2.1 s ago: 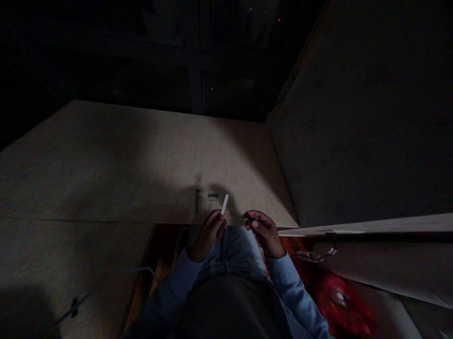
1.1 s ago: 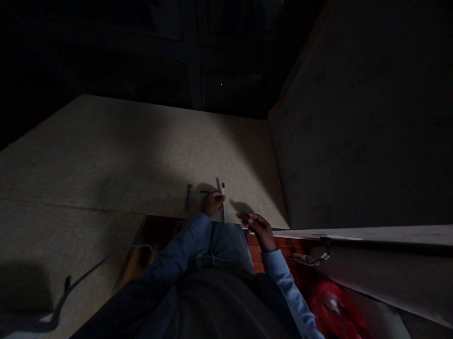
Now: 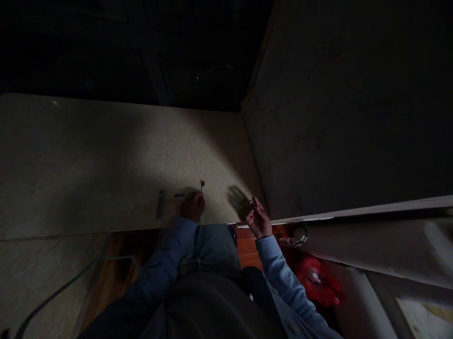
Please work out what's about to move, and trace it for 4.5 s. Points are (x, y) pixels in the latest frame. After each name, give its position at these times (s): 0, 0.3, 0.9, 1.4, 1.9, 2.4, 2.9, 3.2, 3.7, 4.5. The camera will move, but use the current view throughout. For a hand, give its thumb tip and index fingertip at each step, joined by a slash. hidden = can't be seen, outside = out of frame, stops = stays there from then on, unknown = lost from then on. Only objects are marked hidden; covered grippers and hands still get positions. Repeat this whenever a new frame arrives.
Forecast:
white toothbrush with dark bristles: (201, 197) (201, 197) (197, 198) (193, 198) (189, 201) (186, 201) (170, 198) stops
left hand: (202, 197)/(204, 196) (203, 198)/(205, 197) (203, 199)/(205, 198) (202, 200)/(206, 200) (202, 205)/(206, 206) (202, 206)/(206, 206) (188, 212)/(193, 211) (164, 203)/(166, 198) (161, 207)/(162, 201) (165, 210)/(167, 204)
right hand: (256, 207)/(255, 199) (253, 208)/(252, 204) (258, 200)/(259, 199) (261, 204)/(260, 201) (261, 204)/(264, 203) (262, 204)/(266, 201) (259, 206)/(262, 206) (258, 205)/(262, 204) (256, 206)/(259, 204) (187, 198)/(182, 195)

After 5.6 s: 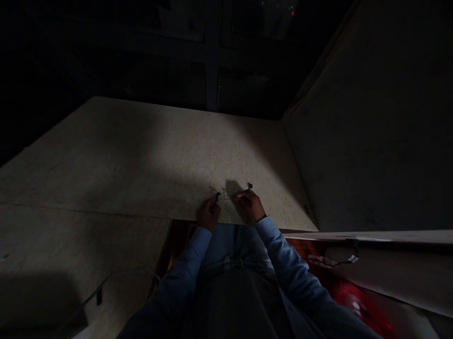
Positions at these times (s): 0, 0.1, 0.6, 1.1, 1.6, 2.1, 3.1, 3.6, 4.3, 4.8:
white toothbrush with dark bristles: (249, 189) (249, 189) (249, 189) (257, 201) (276, 203) (283, 202) (298, 200) (291, 203) stops
black and silver razor handle: (216, 201) (216, 201) (217, 201) (244, 199) (258, 201) (258, 203) (258, 206) (242, 214) (235, 217) (235, 219)
razor cartridge with green strip: (234, 197) (237, 197) (253, 205) (258, 206) (274, 207) (295, 207) (293, 206) hidden hidden hidden
left hand: (217, 206)/(217, 199) (217, 206)/(217, 199) (217, 204)/(216, 203) (248, 203)/(247, 203) (268, 206)/(264, 204) unknown
right hand: (238, 199)/(236, 199) (240, 199)/(239, 200) (254, 209)/(253, 207) (259, 208)/(257, 206) (274, 208)/(272, 207) (294, 207)/(290, 207) (294, 207)/(290, 206) (285, 218)/(278, 214) (287, 221)/(279, 216) (290, 222)/(282, 218)

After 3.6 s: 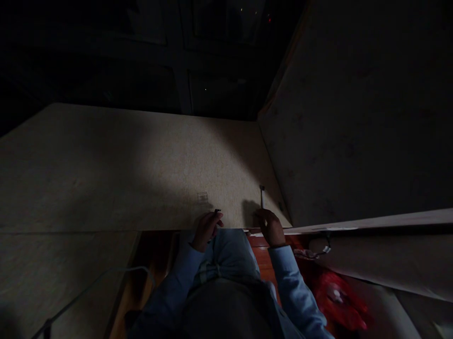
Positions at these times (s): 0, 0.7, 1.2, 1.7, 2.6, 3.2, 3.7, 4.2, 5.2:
black and silver razor handle: (214, 218) (207, 223) (207, 225) (207, 228) (214, 226) (213, 230) (214, 238) (213, 245) (230, 240)
razor cartridge with green strip: hidden hidden hidden hidden (228, 221) (229, 226) (233, 236) (234, 234) (242, 237)
left hand: (222, 213)/(221, 220) (214, 216)/(213, 222) (214, 216)/(213, 223) (212, 216)/(218, 219) (227, 228)/(229, 222) (228, 234)/(227, 220) (231, 240)/(229, 228) (214, 235)/(228, 235) (230, 241)/(236, 250)
right hand: (259, 218)/(252, 215) (262, 221)/(255, 217) (264, 221)/(258, 218) (257, 219)/(254, 217) (231, 229)/(224, 227) (228, 241)/(228, 222) (232, 253)/(231, 231) (232, 247)/(233, 225) (241, 256)/(241, 225)

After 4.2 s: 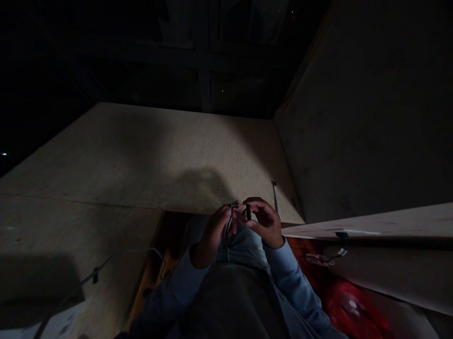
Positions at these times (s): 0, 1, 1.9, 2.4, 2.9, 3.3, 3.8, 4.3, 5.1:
black and silver razor handle: (230, 219) (247, 213) (248, 211) (243, 212) (241, 212) (241, 212) (244, 214) (243, 208) (243, 195)
razor cartridge with green strip: (248, 213) (257, 211) (258, 211) (252, 209) (250, 207) (250, 208) (254, 214) (252, 208) (250, 193)
left hand: (232, 209)/(242, 214) (245, 216)/(249, 226) (247, 217)/(253, 226) (244, 218)/(249, 226) (243, 217)/(246, 226) (243, 216)/(247, 225) (246, 217)/(249, 226) (246, 211)/(240, 226) (243, 197)/(240, 214)
right hand: (246, 223)/(248, 205) (254, 230)/(255, 204) (254, 234)/(254, 208) (251, 231)/(250, 207) (248, 227)/(246, 207) (246, 226)/(244, 209) (249, 231)/(250, 213) (248, 224)/(248, 206) (255, 220)/(253, 207)

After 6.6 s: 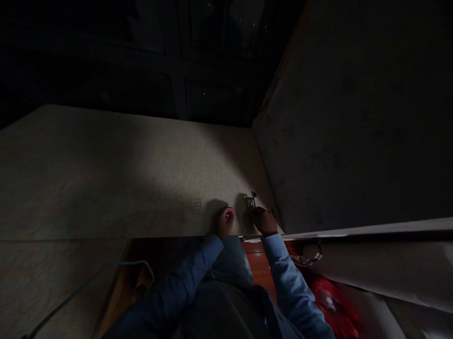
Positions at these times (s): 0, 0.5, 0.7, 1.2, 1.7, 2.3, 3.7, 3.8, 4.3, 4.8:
clear plastic cartridge case: (196, 203) (196, 203) (196, 203) (196, 203) (197, 205) (223, 204) hidden hidden hidden hidden
left hand: (236, 214)/(237, 211) (232, 224)/(240, 222) (232, 224)/(240, 223) (221, 219)/(227, 217) (200, 212)/(199, 196) (222, 208)/(223, 194) (207, 208)/(211, 207) (207, 208)/(211, 207) (207, 208)/(211, 208) (204, 217)/(210, 216)
right hand: (251, 213)/(250, 214) (247, 211)/(248, 213) (247, 211)/(248, 214) (251, 212)/(250, 215) (238, 220)/(235, 222) (219, 210)/(223, 199) unknown

